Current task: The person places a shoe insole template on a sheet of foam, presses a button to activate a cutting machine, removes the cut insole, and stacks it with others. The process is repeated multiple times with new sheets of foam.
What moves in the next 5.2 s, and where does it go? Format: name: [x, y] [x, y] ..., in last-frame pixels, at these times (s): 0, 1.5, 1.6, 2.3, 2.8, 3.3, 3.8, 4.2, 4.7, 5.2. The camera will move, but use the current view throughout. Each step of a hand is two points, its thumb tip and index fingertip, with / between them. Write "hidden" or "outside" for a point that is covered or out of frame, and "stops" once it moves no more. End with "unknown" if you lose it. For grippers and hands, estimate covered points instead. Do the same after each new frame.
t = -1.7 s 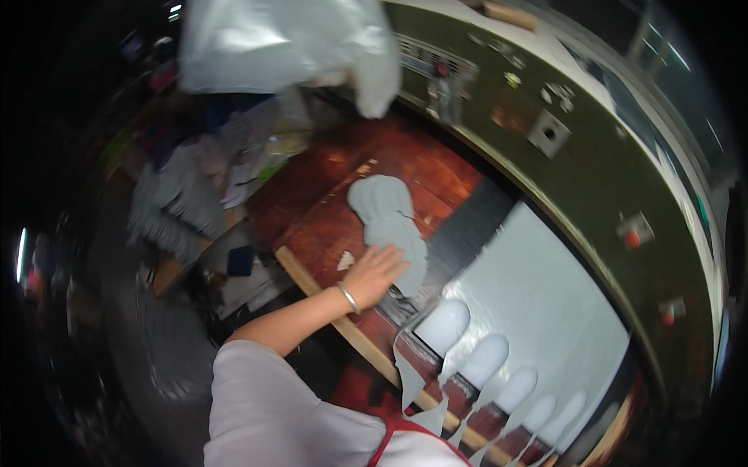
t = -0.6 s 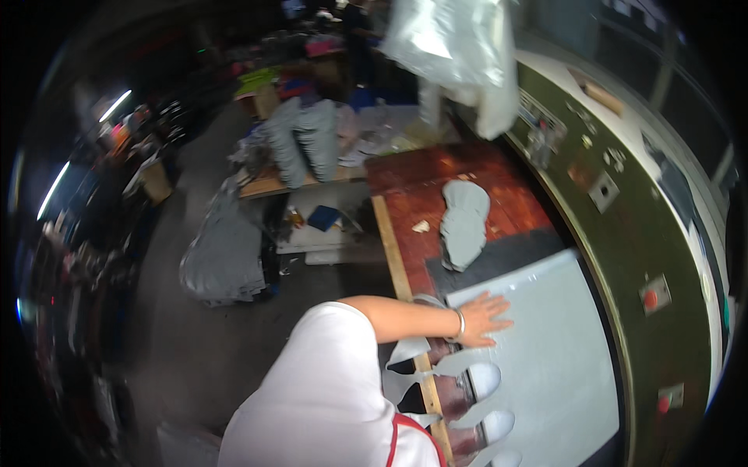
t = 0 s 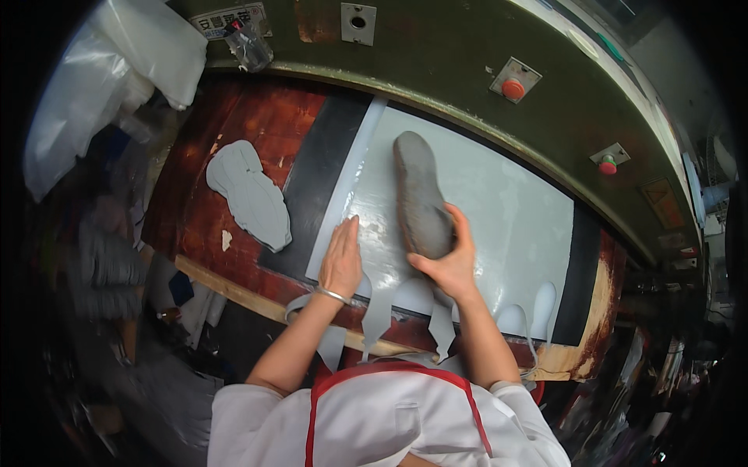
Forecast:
insole-shaped cutting die: [422, 196] [406, 158] [406, 158] [386, 198] [444, 199] [447, 172] [447, 172] [447, 172] [445, 210] [499, 221]
gray foam sheet: [467, 228] [471, 190] [473, 193] [469, 229] [466, 224] [465, 185] [490, 197] [508, 217] [467, 241] [462, 252]
sliding wooden press table: [386, 239] [440, 227] [439, 228] [406, 250] [410, 246] [432, 222] [497, 229] [510, 247] [431, 267] [435, 279]
left hand: [356, 247]/[355, 218] [344, 192]/[338, 199] [342, 202]/[337, 208] [323, 294]/[315, 299] [324, 280]/[317, 288] [337, 178]/[333, 189] [324, 173]/[315, 176] [305, 220]/[299, 223] [307, 306]/[305, 310] [312, 301]/[313, 302]
right hand: [414, 260]/[446, 209] [512, 246]/[514, 250] [517, 254]/[516, 259] [384, 255]/[414, 193] [435, 253]/[472, 198] [591, 154]/[629, 176] [495, 215]/[499, 218] [507, 232]/[525, 223] [438, 272]/[467, 222] [483, 269]/[525, 226]

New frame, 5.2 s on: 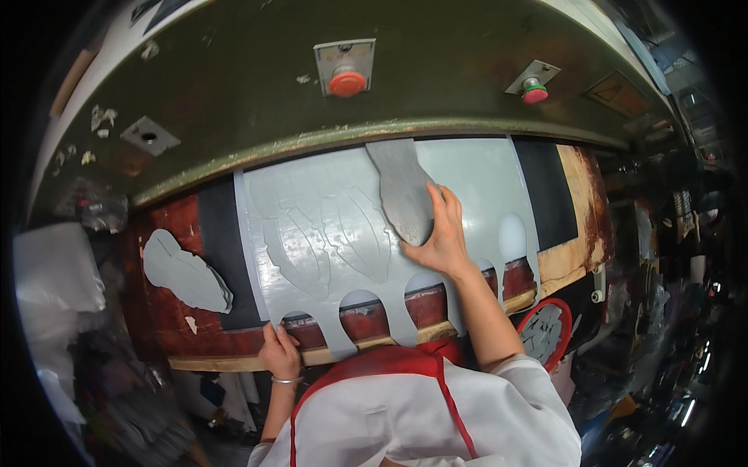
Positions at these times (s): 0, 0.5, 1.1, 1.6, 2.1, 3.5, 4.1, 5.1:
insole-shaped cutting die: [404, 189] [404, 139] [404, 139] [396, 177] [462, 180] [442, 117] [452, 158] [494, 90]
gray foam sheet: [380, 233] [361, 179] [403, 168] [396, 208] [382, 228] [419, 150] [385, 196] [373, 148]
sliding wooden press table: [374, 257] [375, 213] [433, 180] [403, 215] [380, 244] [461, 170] [391, 213] [381, 177]
left hand: [279, 327]/[281, 325] [245, 230]/[244, 232] [221, 226]/[216, 221] [254, 298]/[257, 304] [269, 332]/[272, 335] [216, 193]/[211, 195] [224, 283]/[233, 292] [232, 217]/[225, 220]
right hand: [408, 240]/[434, 184] [485, 82]/[544, 84] [454, 170]/[455, 181] [389, 239]/[410, 183] [460, 241]/[488, 196] [459, 148]/[460, 156] [436, 214]/[465, 166] [508, 60]/[549, 58]

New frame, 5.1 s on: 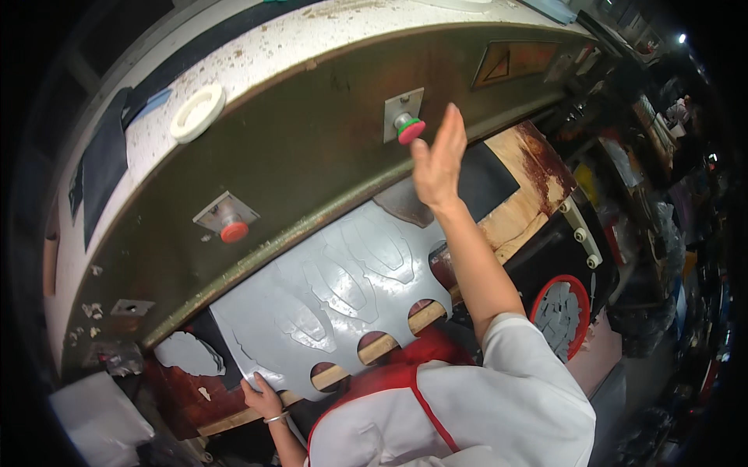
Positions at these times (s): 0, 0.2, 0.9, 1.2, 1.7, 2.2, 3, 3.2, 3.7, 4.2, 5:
insole-shaped cutting die: [403, 203] [403, 203] [403, 203] [433, 224] [450, 258] [510, 229] [284, 268] [286, 270] [274, 276] stops
gray foam sheet: [333, 292] [319, 276] [338, 266] [335, 297] [371, 337] [359, 321] [342, 325] [332, 324] [316, 295] [324, 292] [344, 330]
sliding wooden press table: [356, 292] [350, 282] [391, 237] [373, 255] [351, 285] [351, 285] [351, 285] [351, 285] [332, 300] [338, 294] [345, 321]
left hand: [256, 376]/[252, 377] [228, 338]/[225, 340] [215, 337]/[214, 337] [245, 376]/[236, 371] [277, 416]/[264, 409] [276, 361]/[255, 349] [295, 364]/[264, 354] [277, 353]/[249, 340] [249, 377]/[248, 377] [226, 365]/[233, 368] [293, 427]/[293, 431]
right hand: [407, 153]/[447, 121] [376, 139]/[439, 106] [418, 198]/[424, 207] [439, 257]/[459, 225] [464, 304]/[474, 262] [526, 279]/[536, 252] [279, 342]/[274, 312] [272, 319]/[275, 272] [370, 91]/[420, 66] [441, 190]/[455, 179] [292, 321]/[289, 268]

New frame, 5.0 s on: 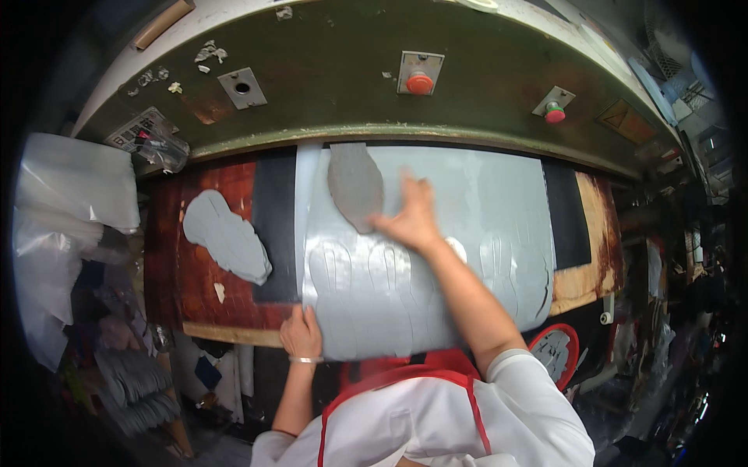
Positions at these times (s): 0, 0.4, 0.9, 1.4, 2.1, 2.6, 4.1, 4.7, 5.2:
insole-shaped cutting die: [354, 184] [373, 202] [590, 277] [595, 300] stops
gray foam sheet: [423, 245] [426, 259] [468, 273] [500, 281] [480, 303] [458, 283] [467, 296] [444, 286] [445, 286]
bunch of cut gray insoles: hidden hidden hidden hidden [565, 187] [500, 338] [413, 233] [420, 361] [352, 308]
sliding wooden press table: [392, 245] [390, 259] [463, 263] stops
left hand: [310, 309]/[304, 313] [314, 360]/[311, 363] [395, 325]/[396, 303] [513, 359]/[546, 323] [564, 181]/[569, 159] [481, 370]/[510, 350] [401, 214]/[407, 198] [418, 383]/[447, 380] [341, 311]/[321, 279]
right hand: [386, 213]/[413, 172] [381, 259]/[396, 207] [569, 297]/[595, 288] [538, 325]/[559, 299] [534, 335]/[551, 319] [512, 335]/[514, 298] [490, 318]/[503, 299] [433, 354]/[437, 319] [462, 342]/[468, 318]

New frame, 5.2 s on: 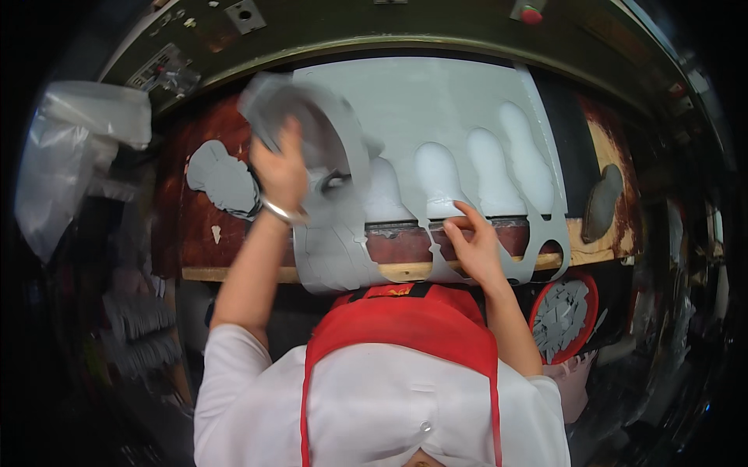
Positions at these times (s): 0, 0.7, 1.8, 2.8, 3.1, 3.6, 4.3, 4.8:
gray foam sheet: [415, 158] [414, 159] [426, 154] [420, 160] [449, 148] [457, 149] [378, 162] [378, 162]
bunch of cut gray insoles: [306, 134] [317, 237] [320, 131] [322, 160] [321, 172] [232, 86] [200, 177] [114, 122]
left hand: [293, 123]/[282, 108] [329, 292]/[348, 271] [317, 164]/[348, 150] [312, 190]/[346, 175] [312, 225]/[335, 191] [178, 84]/[168, 79] [233, 191]/[246, 180] [141, 128]/[119, 122]
right hand: [444, 223]/[450, 201] [364, 270]/[366, 221] [395, 271]/[397, 250] [364, 234]/[356, 232] [351, 233]/[337, 232] [358, 205]/[345, 221] [513, 205]/[501, 200] [546, 205]/[533, 197]

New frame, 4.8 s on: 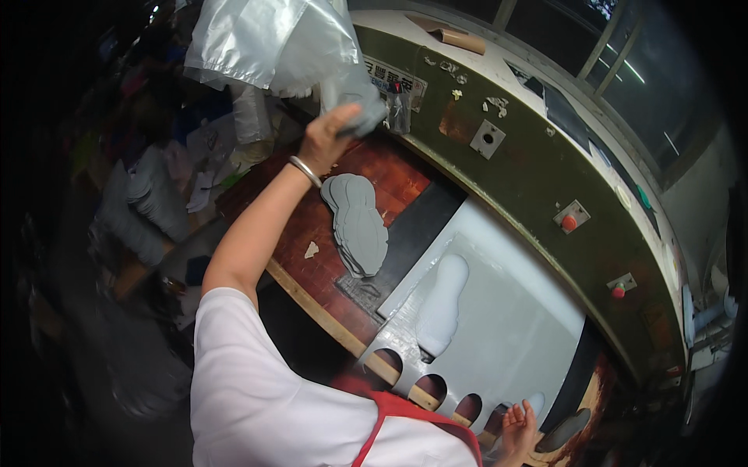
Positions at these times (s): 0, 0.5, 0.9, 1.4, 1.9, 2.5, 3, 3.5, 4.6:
gray foam sheet: [485, 327] [485, 327] [521, 369] outside outside hidden hidden hidden hidden
bunch of cut gray insoles: [354, 103] [360, 215] [375, 217] hidden hidden hidden hidden hidden hidden
left hand: [351, 128]/[353, 106] [344, 251]/[365, 238] [379, 301]/[378, 277] [494, 371]/[493, 356] outside outside unknown
right hand: [531, 409]/[526, 400] [531, 425]/[544, 423] [524, 417]/[533, 419] outside outside outside unknown

